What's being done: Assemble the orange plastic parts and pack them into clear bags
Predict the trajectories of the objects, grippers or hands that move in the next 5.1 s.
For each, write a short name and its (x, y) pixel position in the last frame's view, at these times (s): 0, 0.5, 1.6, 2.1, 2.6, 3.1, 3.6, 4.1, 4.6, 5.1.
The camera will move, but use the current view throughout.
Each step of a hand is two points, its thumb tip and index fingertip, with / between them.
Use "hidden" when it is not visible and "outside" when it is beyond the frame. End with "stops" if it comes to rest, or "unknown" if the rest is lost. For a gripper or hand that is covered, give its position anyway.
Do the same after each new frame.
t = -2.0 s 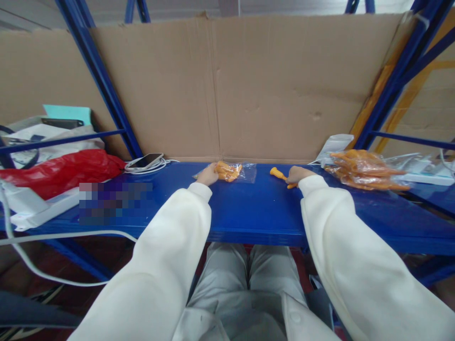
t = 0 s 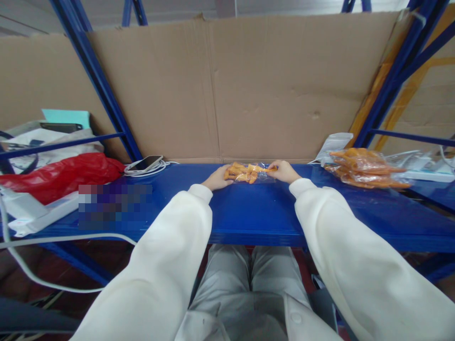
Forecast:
clear bag of orange parts: (244, 173) (247, 175) (247, 176) (245, 178) (245, 178) (244, 178) (244, 178) (244, 177) (241, 183) (248, 188)
left hand: (235, 183)/(239, 169) (237, 182)/(238, 167) (236, 170)/(239, 171) (236, 172)/(238, 173) (235, 173)/(237, 174) (234, 173)/(238, 175) (235, 172)/(238, 174) (234, 173)/(236, 174) (230, 165)/(230, 163) (231, 171)/(230, 172)
right hand: (268, 173)/(266, 172) (261, 173)/(260, 171) (252, 178)/(253, 177) (251, 181)/(249, 181) (254, 178)/(250, 175) (250, 184)/(248, 180) (250, 181)/(255, 178) (251, 172)/(254, 177) (265, 168)/(269, 169) (260, 172)/(266, 171)

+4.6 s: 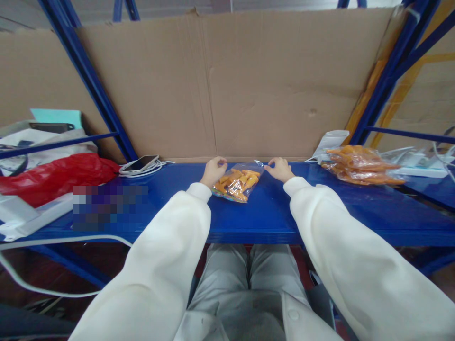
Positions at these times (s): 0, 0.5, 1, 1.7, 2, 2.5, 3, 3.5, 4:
clear bag of orange parts: (238, 182) (245, 186) (248, 192) (249, 191) (249, 192) (248, 191) (247, 192) (250, 192) (251, 192)
left hand: (227, 164)/(227, 162) (228, 170)/(227, 171) (230, 173)/(229, 173) (233, 176)/(231, 174) (234, 177)/(232, 173) (233, 177)/(231, 172) (231, 179)/(231, 174) (233, 179)/(230, 175) (232, 178)/(232, 180)
right hand: (262, 166)/(266, 167) (257, 171)/(263, 170) (257, 168)/(259, 169) (259, 172)/(261, 172) (255, 172)/(260, 174) (255, 173)/(259, 175) (256, 176)/(260, 174) (260, 176)/(265, 175) (262, 171)/(264, 177)

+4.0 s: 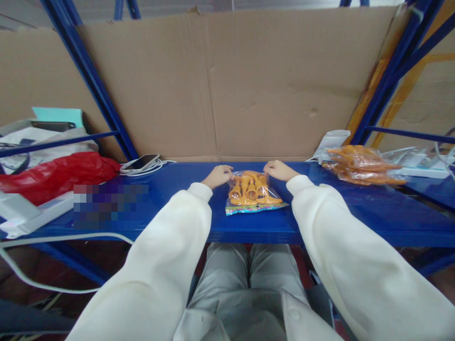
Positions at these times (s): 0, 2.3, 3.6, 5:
left hand: (232, 177)/(232, 179) (246, 174)/(253, 171) (236, 175)/(238, 179) (247, 173)/(251, 167)
right hand: (262, 170)/(265, 176) (249, 172)/(242, 170) unknown

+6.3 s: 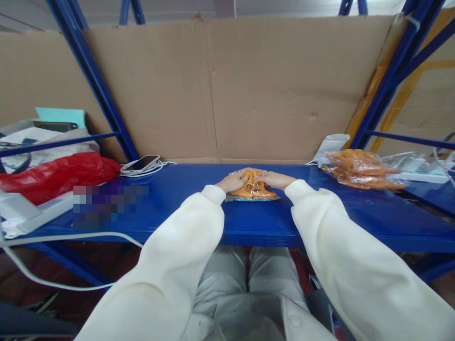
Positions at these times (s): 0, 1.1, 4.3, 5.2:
clear bag of orange parts: (251, 186) (250, 197) (351, 157) (358, 152)
left hand: (247, 177)/(247, 171) (246, 178)/(253, 181) (236, 171)/(241, 169) (196, 170)/(190, 162)

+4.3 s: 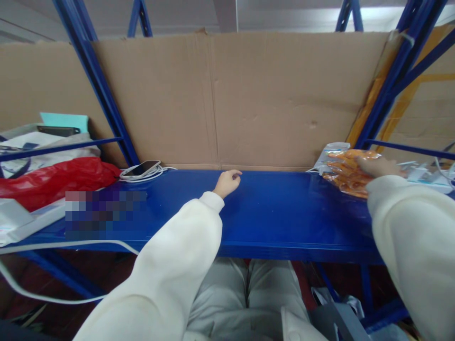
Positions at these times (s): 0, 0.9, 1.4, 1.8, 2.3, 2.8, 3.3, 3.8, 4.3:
clear bag of orange parts: (353, 166) (361, 160) stops
left hand: (237, 178)/(243, 176) (197, 177)/(191, 168) (176, 177)/(164, 173) (195, 173)/(183, 163) (230, 178)/(235, 179) stops
right hand: (353, 155)/(376, 157) (280, 182)/(275, 177) (281, 183)/(276, 179) (280, 184)/(276, 179) (281, 189)/(278, 186) stops

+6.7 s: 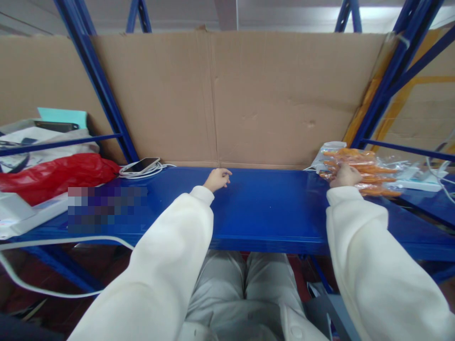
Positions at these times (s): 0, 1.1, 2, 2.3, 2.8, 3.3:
clear bag of orange parts: hidden (282, 171) (256, 176) (252, 175) (242, 176) (241, 175)
left hand: (226, 176)/(232, 176) (227, 176)/(232, 175) (241, 179)/(246, 177) (245, 181)/(249, 177) (242, 182)/(250, 177) (240, 182)/(249, 181)

